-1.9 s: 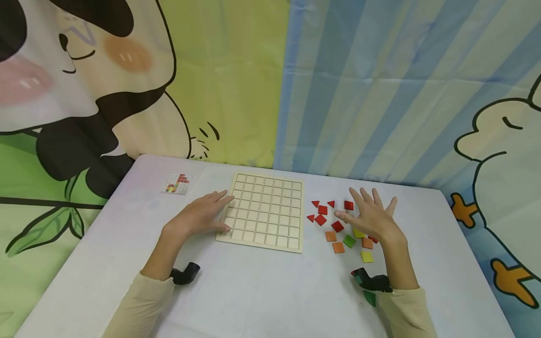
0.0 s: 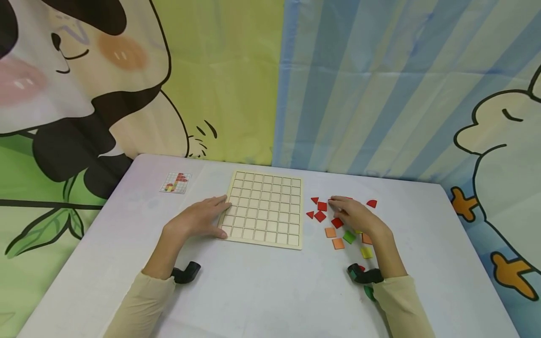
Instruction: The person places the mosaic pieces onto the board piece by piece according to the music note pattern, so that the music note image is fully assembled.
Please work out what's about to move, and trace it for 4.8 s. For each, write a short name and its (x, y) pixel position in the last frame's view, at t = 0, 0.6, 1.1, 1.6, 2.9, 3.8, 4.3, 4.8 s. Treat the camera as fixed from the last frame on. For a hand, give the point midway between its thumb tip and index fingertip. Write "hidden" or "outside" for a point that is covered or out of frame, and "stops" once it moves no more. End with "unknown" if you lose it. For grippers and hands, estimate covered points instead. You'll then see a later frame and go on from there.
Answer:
red triangle mosaic piece: (330, 201) (336, 203) (341, 205) (341, 197) (306, 205) (292, 199) stops
right hand: (330, 210) (336, 211) (335, 210) (335, 199) (302, 208) (288, 203) stops

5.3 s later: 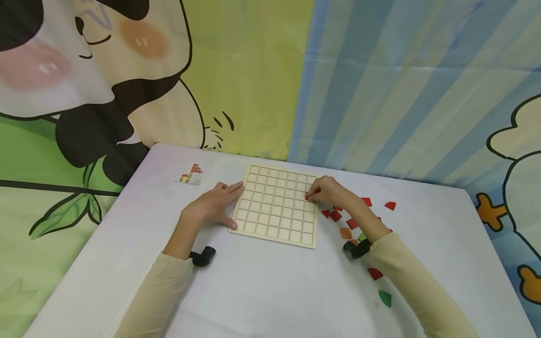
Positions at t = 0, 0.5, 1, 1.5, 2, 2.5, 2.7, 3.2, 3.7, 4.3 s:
red triangle mosaic piece: (330, 199) (330, 199) (330, 199) (330, 199) (330, 199) (330, 199) (330, 197) (327, 193) (322, 188) (308, 187)
right hand: (306, 200) (308, 198) (326, 193) (379, 204) (366, 206) (329, 200) (327, 202) (324, 197) (319, 190) (304, 188)

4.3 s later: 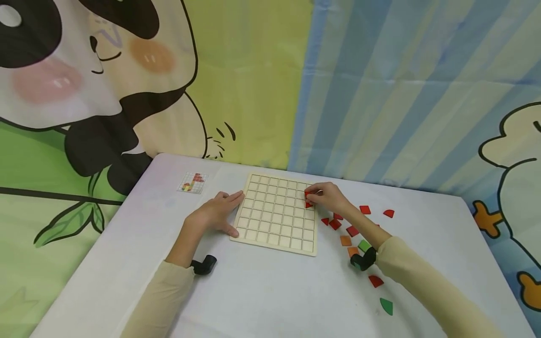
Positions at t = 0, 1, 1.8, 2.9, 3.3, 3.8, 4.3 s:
right hand: (304, 195) (298, 195) (297, 195) (304, 198) (306, 202) (305, 202) (314, 204)

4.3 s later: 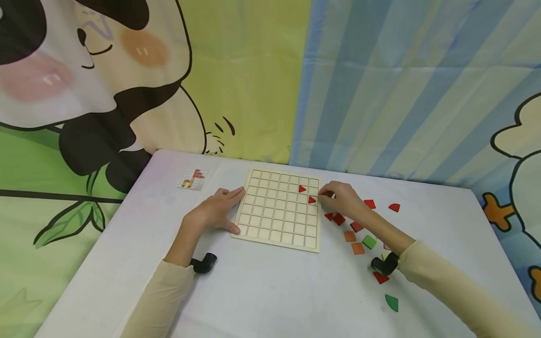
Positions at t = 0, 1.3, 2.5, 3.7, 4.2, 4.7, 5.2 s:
red triangle mosaic piece: (329, 216) (326, 200) (293, 178) stops
right hand: (317, 200) (322, 200) (291, 178) (289, 180) (290, 180) (291, 180) (314, 186)

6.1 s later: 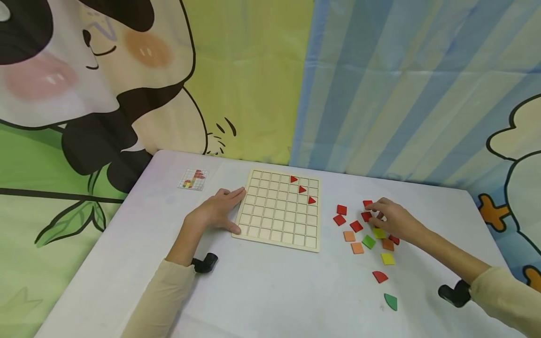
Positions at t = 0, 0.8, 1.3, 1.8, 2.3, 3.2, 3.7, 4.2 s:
red square mosaic piece: (367, 216) (367, 216) (368, 216) (333, 200) (285, 178) stops
right hand: (366, 219) (365, 221) (366, 222) (330, 204) (282, 182) (280, 181) (289, 175) (346, 204)

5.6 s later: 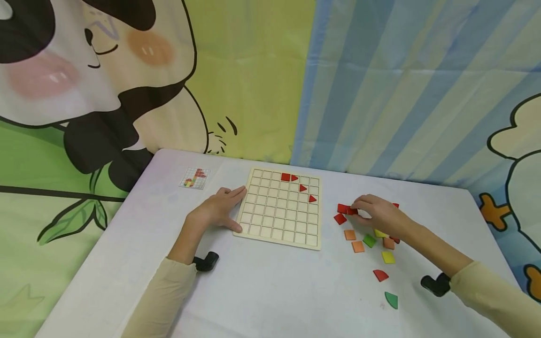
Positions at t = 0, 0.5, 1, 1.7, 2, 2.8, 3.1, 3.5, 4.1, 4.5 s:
red square mosaic piece: (352, 210) (293, 187) (284, 185) stops
red square mosaic piece: (342, 208) (342, 208) (342, 208) (342, 208) (342, 208) (342, 208) (342, 208) (341, 209) (317, 202) (286, 195)
right hand: (350, 218) (291, 191) (282, 189) (282, 189) (283, 190) (340, 213) (342, 217) (341, 215) (315, 207) (284, 199)

